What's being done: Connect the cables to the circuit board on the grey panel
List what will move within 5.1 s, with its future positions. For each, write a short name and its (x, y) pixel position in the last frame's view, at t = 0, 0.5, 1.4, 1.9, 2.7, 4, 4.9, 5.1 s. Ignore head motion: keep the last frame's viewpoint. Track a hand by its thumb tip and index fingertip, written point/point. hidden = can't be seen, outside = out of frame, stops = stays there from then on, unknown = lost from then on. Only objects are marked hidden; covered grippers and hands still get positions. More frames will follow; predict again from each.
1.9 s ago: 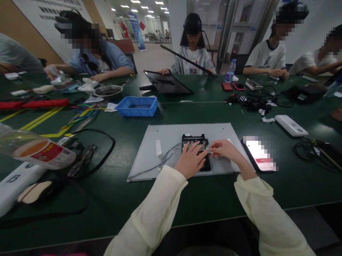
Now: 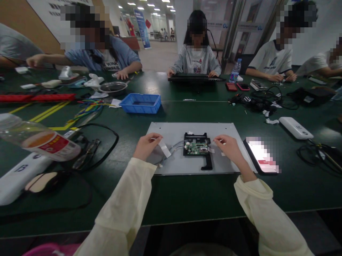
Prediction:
long white tape strip: (165, 149) (170, 150) hidden hidden hidden (172, 153) stops
left hand: (162, 139)/(163, 138) (168, 142)/(169, 140) (170, 149)/(174, 147) (172, 149)/(175, 148) (172, 153)/(175, 148) (172, 153)/(172, 150) (171, 151)/(173, 150) (170, 149)/(172, 149)
right hand: (216, 140)/(214, 142) (210, 142)/(205, 140) (181, 160)/(171, 154) (176, 163)/(174, 163) (176, 165)/(172, 164) stops

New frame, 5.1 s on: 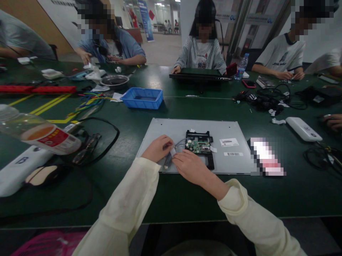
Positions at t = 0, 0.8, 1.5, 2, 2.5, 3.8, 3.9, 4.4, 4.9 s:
long white tape strip: (173, 151) (173, 150) (164, 141) stops
small white tape piece: (214, 149) (214, 148) (222, 143) (234, 137) hidden hidden hidden hidden hidden
small white tape piece: (192, 131) (192, 131) (192, 131) (192, 131) (192, 131) (224, 131) (221, 133) (224, 135) (223, 136)
grey cable bundle: (169, 157) (168, 153) (168, 153) (168, 153) (178, 144) (179, 144) (179, 144) (166, 150) (166, 150)
left hand: (171, 147)/(174, 147) (169, 144)/(171, 142) (155, 135)/(158, 132) (159, 137)/(159, 127) (177, 146)/(181, 144) (176, 148)/(181, 145) (176, 148)/(181, 144) (175, 142)/(177, 135) (194, 139)/(197, 132)
right hand: (177, 165)/(173, 164) (218, 145)/(215, 143) (224, 142)/(224, 144) (232, 137)/(229, 135) (215, 135)/(211, 132) (221, 131)/(216, 129) (225, 134)/(219, 133) (229, 137)/(222, 134) (223, 137)/(221, 135)

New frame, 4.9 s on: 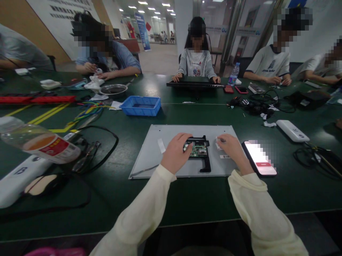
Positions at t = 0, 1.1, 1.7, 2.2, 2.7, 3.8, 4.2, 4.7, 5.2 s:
small white tape piece: (219, 140) (221, 138) (221, 138) (220, 140) (219, 139) (189, 137) stops
left hand: (191, 144)/(194, 137) (190, 145)/(190, 136) (191, 144)/(189, 135) (197, 149)/(198, 143) (191, 147)/(192, 140) (192, 151)/(190, 141) stops
right hand: (219, 141)/(217, 139) (221, 138)/(218, 136) (219, 139)/(216, 137) (218, 139)/(214, 138) (217, 139)/(214, 138) (191, 137)/(188, 138) (192, 137)/(188, 137) (200, 136)/(194, 130) (225, 146)/(222, 141)

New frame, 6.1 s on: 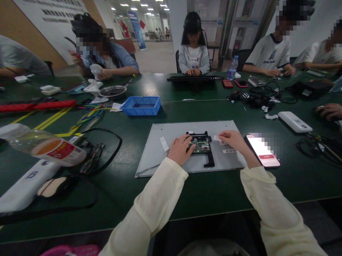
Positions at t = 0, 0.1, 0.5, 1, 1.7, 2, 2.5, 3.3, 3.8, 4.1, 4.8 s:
small white tape piece: (217, 138) (215, 142) (213, 147) stops
small white tape piece: (191, 132) (191, 132) (191, 132) (191, 132) (191, 132) (191, 132) (191, 133) (219, 133) stops
left hand: (194, 145)/(193, 138) (193, 145)/(193, 138) (193, 144)/(193, 139) (193, 144)/(193, 138) (163, 142)/(165, 136) (160, 139)/(159, 134) (162, 139)/(163, 136) (162, 140)/(163, 137) (172, 138)/(174, 131) (192, 138)/(191, 128) (192, 140)/(192, 136)
right hand: (219, 138)/(218, 138) (218, 140)/(217, 141) (213, 147)/(212, 147) (213, 148)/(211, 146) (215, 139)/(213, 141) (217, 137)/(215, 138) (194, 135)/(191, 131) (217, 133)/(214, 133) stops

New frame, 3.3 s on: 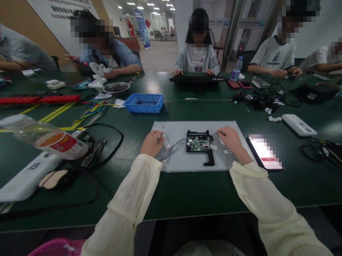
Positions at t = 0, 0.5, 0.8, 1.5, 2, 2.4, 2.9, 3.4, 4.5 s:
small white tape piece: (221, 133) (221, 133) (220, 134) (220, 133) (219, 133) (207, 131) (193, 132) stops
left hand: (163, 137)/(165, 134) (173, 136)/(176, 129) (193, 136)/(193, 126) (193, 139)/(194, 135) (192, 139)/(192, 131) (192, 138)/(191, 131) (191, 139)/(191, 132) (192, 138)/(190, 132) (163, 141)/(165, 134)
right hand: (219, 132)/(216, 132) (220, 133)/(215, 133) (219, 133)/(215, 133) (218, 133)/(214, 132) (218, 133)/(214, 131) (207, 130)/(203, 130) (195, 132)/(192, 132) (205, 132)/(200, 131) (216, 135)/(211, 135)

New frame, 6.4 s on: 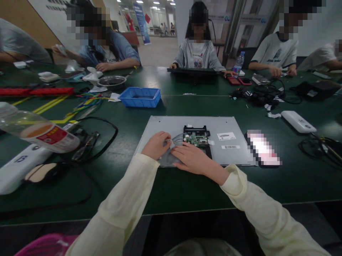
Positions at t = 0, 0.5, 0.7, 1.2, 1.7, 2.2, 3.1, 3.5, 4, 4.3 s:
long white tape strip: (172, 144) (171, 143) (171, 143) (171, 144) (171, 143) (170, 142) (169, 145) (156, 139) (156, 134) (156, 132)
small white tape piece: (211, 142) (211, 142) (211, 142) (211, 142) (211, 142) (211, 142) (230, 130) (226, 128) hidden hidden
left hand: (170, 142)/(171, 141) (172, 144)/(171, 140) (172, 144)/(172, 140) (171, 144)/(172, 138) (170, 143)/(172, 140) (167, 138)/(166, 130) (169, 139)/(170, 137) (159, 129)/(160, 129) (181, 126)/(183, 123) (191, 126)/(190, 126)
right hand: (174, 165)/(171, 154) (174, 165)/(172, 156) (174, 164)/(172, 156) (173, 163)/(171, 155) (184, 151)/(178, 146) (214, 143)/(211, 138) (230, 130)/(229, 125) (225, 130)/(223, 126) (213, 131)/(208, 125) (221, 124)/(216, 121)

